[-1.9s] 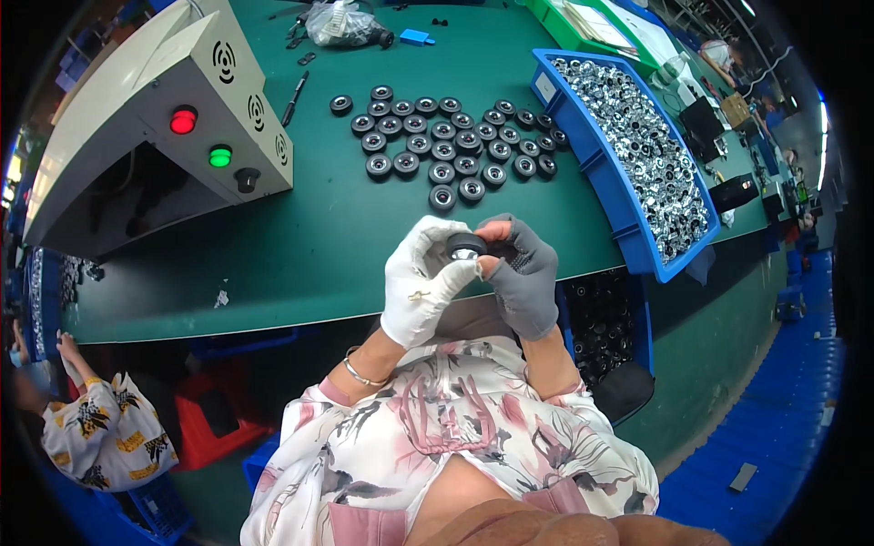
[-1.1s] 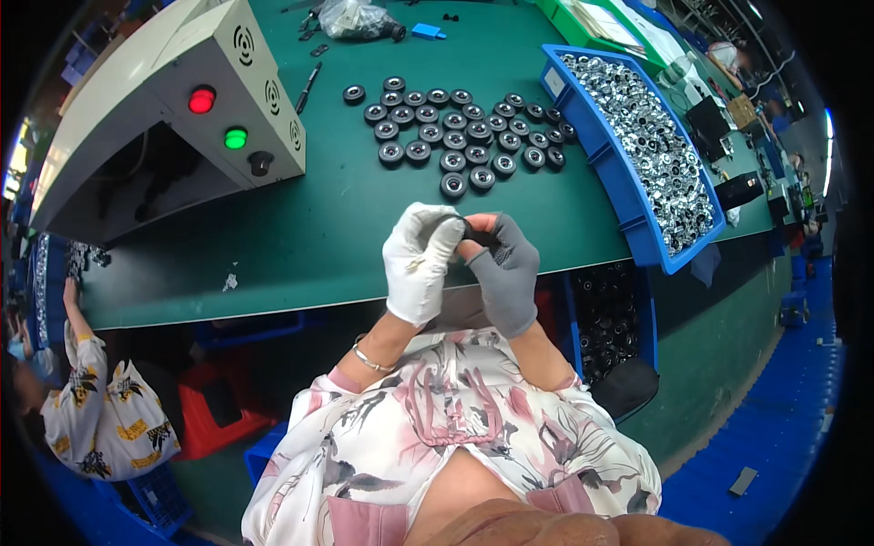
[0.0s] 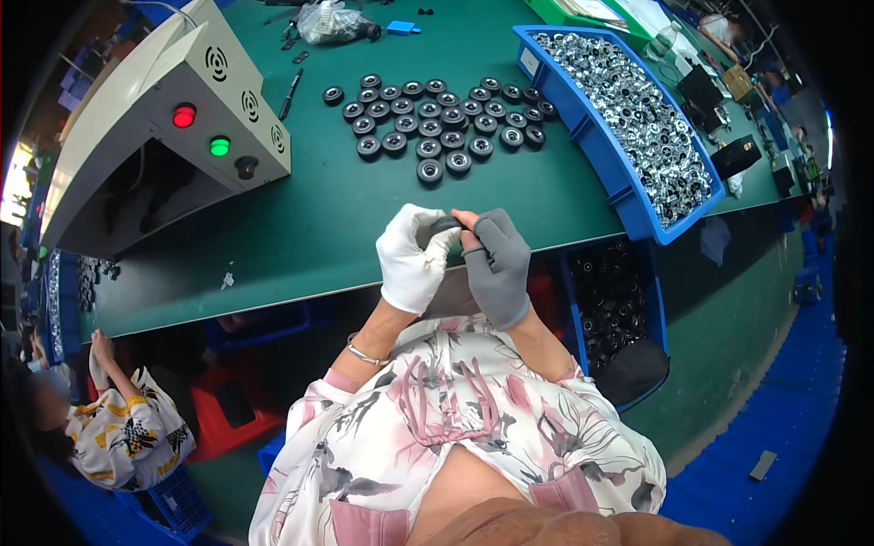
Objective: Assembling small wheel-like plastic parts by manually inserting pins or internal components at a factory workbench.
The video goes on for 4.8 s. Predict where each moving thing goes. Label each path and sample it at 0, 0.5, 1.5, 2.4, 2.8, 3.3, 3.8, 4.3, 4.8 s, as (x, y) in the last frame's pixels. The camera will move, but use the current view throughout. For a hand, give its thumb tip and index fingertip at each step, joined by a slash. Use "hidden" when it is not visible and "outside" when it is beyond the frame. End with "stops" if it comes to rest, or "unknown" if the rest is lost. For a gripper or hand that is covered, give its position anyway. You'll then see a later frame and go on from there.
black wheel with chrome hub: (447, 227) (457, 216) (455, 217) (468, 206) (457, 211) (460, 211) (462, 218) (460, 220) (455, 210)
left hand: (452, 230)/(442, 219) (458, 227)/(449, 208) (456, 225)/(453, 208) (457, 218)/(451, 192) (459, 214)/(452, 207) (463, 216)/(456, 203) (466, 225)/(464, 209) (464, 231)/(456, 182) (454, 214)/(449, 187)
right hand: (469, 233)/(456, 214) (477, 221)/(469, 204) (474, 222)/(463, 202) (474, 220)/(468, 191) (470, 220)/(465, 198) (475, 220)/(471, 208) (479, 221)/(473, 211) (476, 218)/(469, 211) (476, 218)/(464, 199)

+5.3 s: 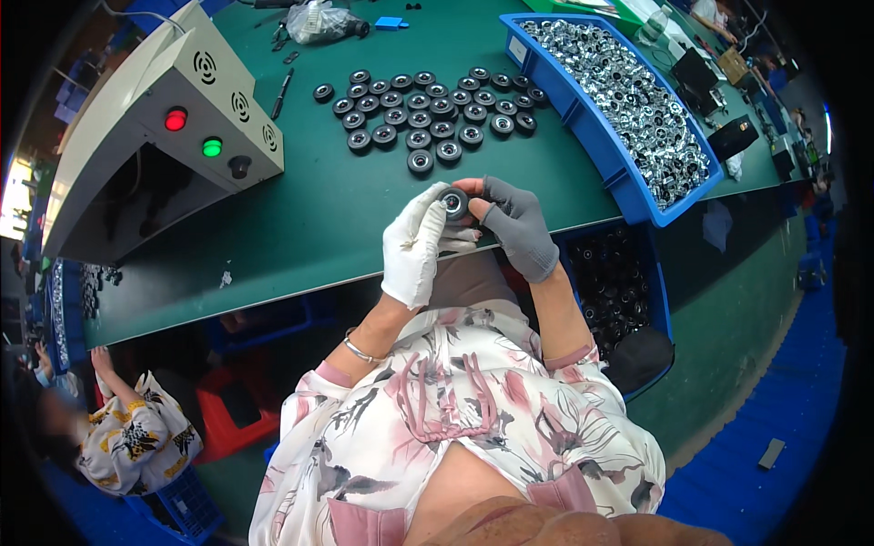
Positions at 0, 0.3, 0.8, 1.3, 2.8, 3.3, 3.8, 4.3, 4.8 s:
black wheel with chrome hub: (452, 203) (461, 211) (462, 202) (459, 205) (461, 212) (462, 198) (465, 216) (458, 222) (465, 219)
left hand: (439, 204)/(445, 188) (455, 211)/(452, 197) (461, 206)/(454, 187) (462, 210)/(458, 196) (464, 221)/(445, 176) (453, 211)/(443, 179) (429, 203)/(465, 192) (431, 206)/(465, 210) (442, 205)/(475, 214)
right hand: (475, 205)/(455, 188) (479, 199)/(460, 188) (482, 210)/(472, 196) (479, 214)/(468, 190) (474, 195)/(466, 210) (461, 205)/(463, 197) (455, 232)/(465, 192) (448, 243)/(453, 208) (453, 238)/(455, 200)

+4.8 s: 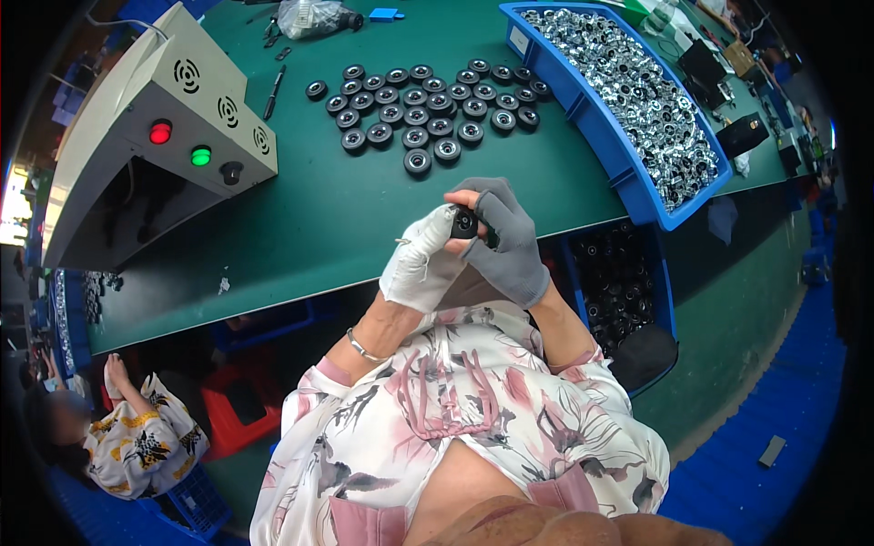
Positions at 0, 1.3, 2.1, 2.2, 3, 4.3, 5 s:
black wheel with chrome hub: (421, 72) (421, 72) (421, 72) (421, 72) (434, 139) (485, 273) (489, 275)
left hand: (439, 209)/(473, 216) (441, 202)/(468, 218) (492, 273)/(497, 290) (488, 269)/(495, 289) (427, 195)/(386, 149) (495, 291)/(483, 255) (481, 265)/(488, 267)
right hand: (452, 242)/(453, 203) (481, 216)/(472, 205) (631, 262)/(640, 247) (629, 257)/(636, 240) (444, 120)/(415, 120) (508, 263)/(473, 269) (503, 269)/(494, 277)

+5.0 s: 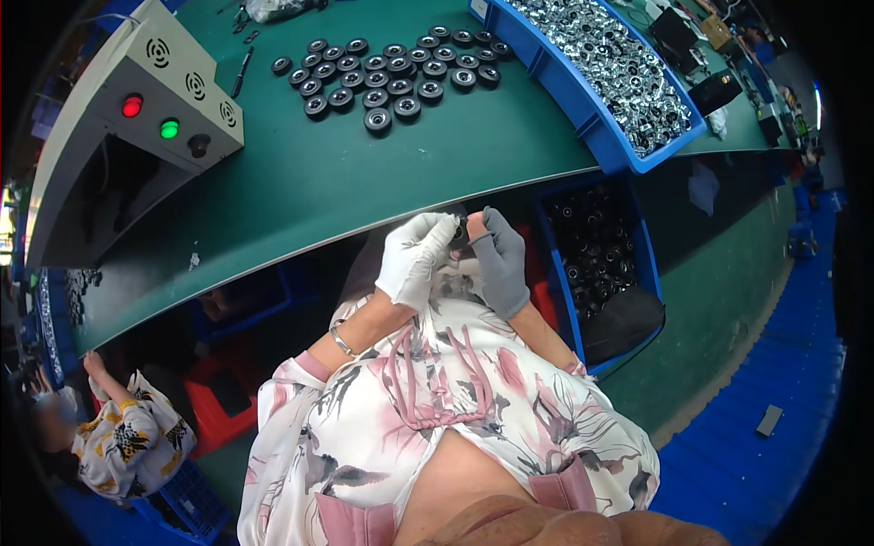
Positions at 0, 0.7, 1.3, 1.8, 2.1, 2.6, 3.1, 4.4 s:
black wheel with chrome hub: (459, 231) (514, 244) hidden hidden hidden hidden hidden hidden
black wheel with chrome hub: (356, 46) (356, 46) (356, 46) (370, 31) (436, 164) (468, 222) (503, 238) hidden
left hand: (448, 219)/(457, 222) (515, 252)/(511, 241) (455, 220)/(458, 192) (389, 212)/(389, 187) (431, 190)/(402, 131) (475, 241)/(469, 193) (510, 248)/(503, 247) (481, 252)/(488, 242)
right hand: (472, 221)/(464, 233) (522, 234)/(515, 250) (497, 94)/(485, 77) (363, 44)/(362, 29) (463, 137)/(418, 164) (493, 205)/(446, 219) (517, 236)/(504, 224) (464, 32)/(438, 24)

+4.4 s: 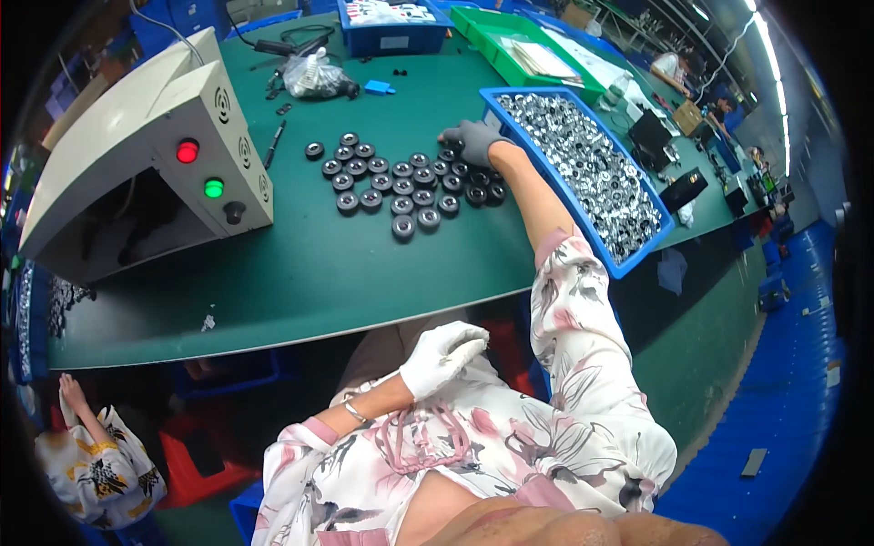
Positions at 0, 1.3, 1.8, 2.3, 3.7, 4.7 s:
black wheel with chrome hub: (449, 141) (478, 326) (484, 332) (482, 339) hidden hidden
black wheel with chrome hub: (471, 150) (471, 150) (471, 150) (471, 150) (471, 143) (465, 339)
left hand: (479, 346)/(484, 337) (483, 344)/(479, 310) (490, 354)/(487, 320) (488, 350)/(484, 318) (486, 358)/(493, 343) (477, 355)/(468, 322)
right hand: (469, 142)/(447, 131) (498, 312)/(460, 328) (503, 317)/(468, 332) (500, 340)/(485, 337) (480, 153)/(468, 143) (482, 329)/(460, 336)

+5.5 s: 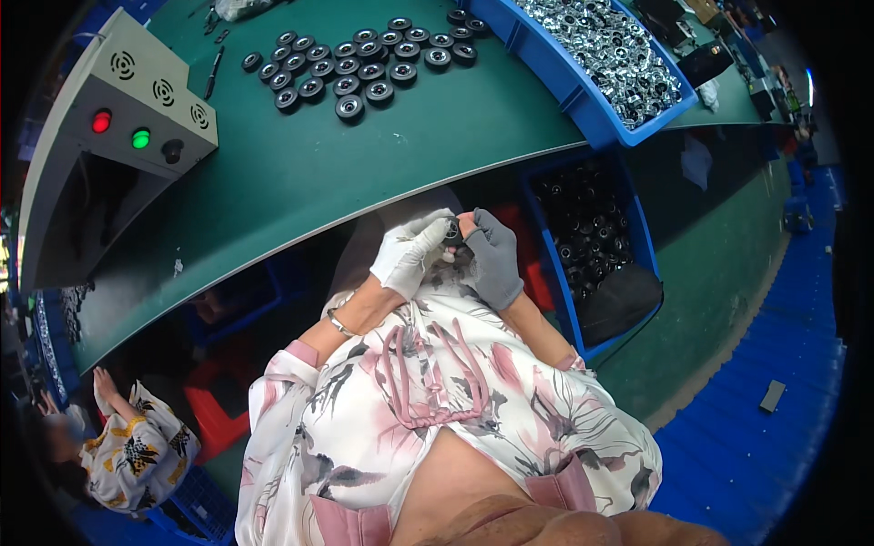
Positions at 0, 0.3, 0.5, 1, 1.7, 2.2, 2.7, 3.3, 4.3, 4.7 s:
black wheel with chrome hub: (452, 229) (523, 224) hidden hidden hidden hidden hidden hidden hidden hidden
black wheel with chrome hub: (456, 16) (456, 16) (456, 16) (453, 24) (472, 196) (459, 219) (460, 217) (463, 225) (468, 228) (491, 234)
left hand: (441, 222)/(449, 214) (456, 235)/(453, 213) (465, 233)/(466, 215) (451, 228)/(454, 217) (469, 218)/(459, 164) (470, 238)/(461, 199) (447, 206)/(455, 205) (449, 209)/(465, 227) (460, 217)/(468, 219) (479, 222)/(488, 225)
right hand: (464, 220)/(454, 229) (532, 218)/(527, 218) (581, 182)/(582, 160) (452, 16)/(456, 16) (495, 178)/(453, 183) (483, 204)/(453, 215) (465, 212)/(459, 216) (469, 232)/(466, 224) (477, 239)/(470, 232) (503, 243)/(497, 235)

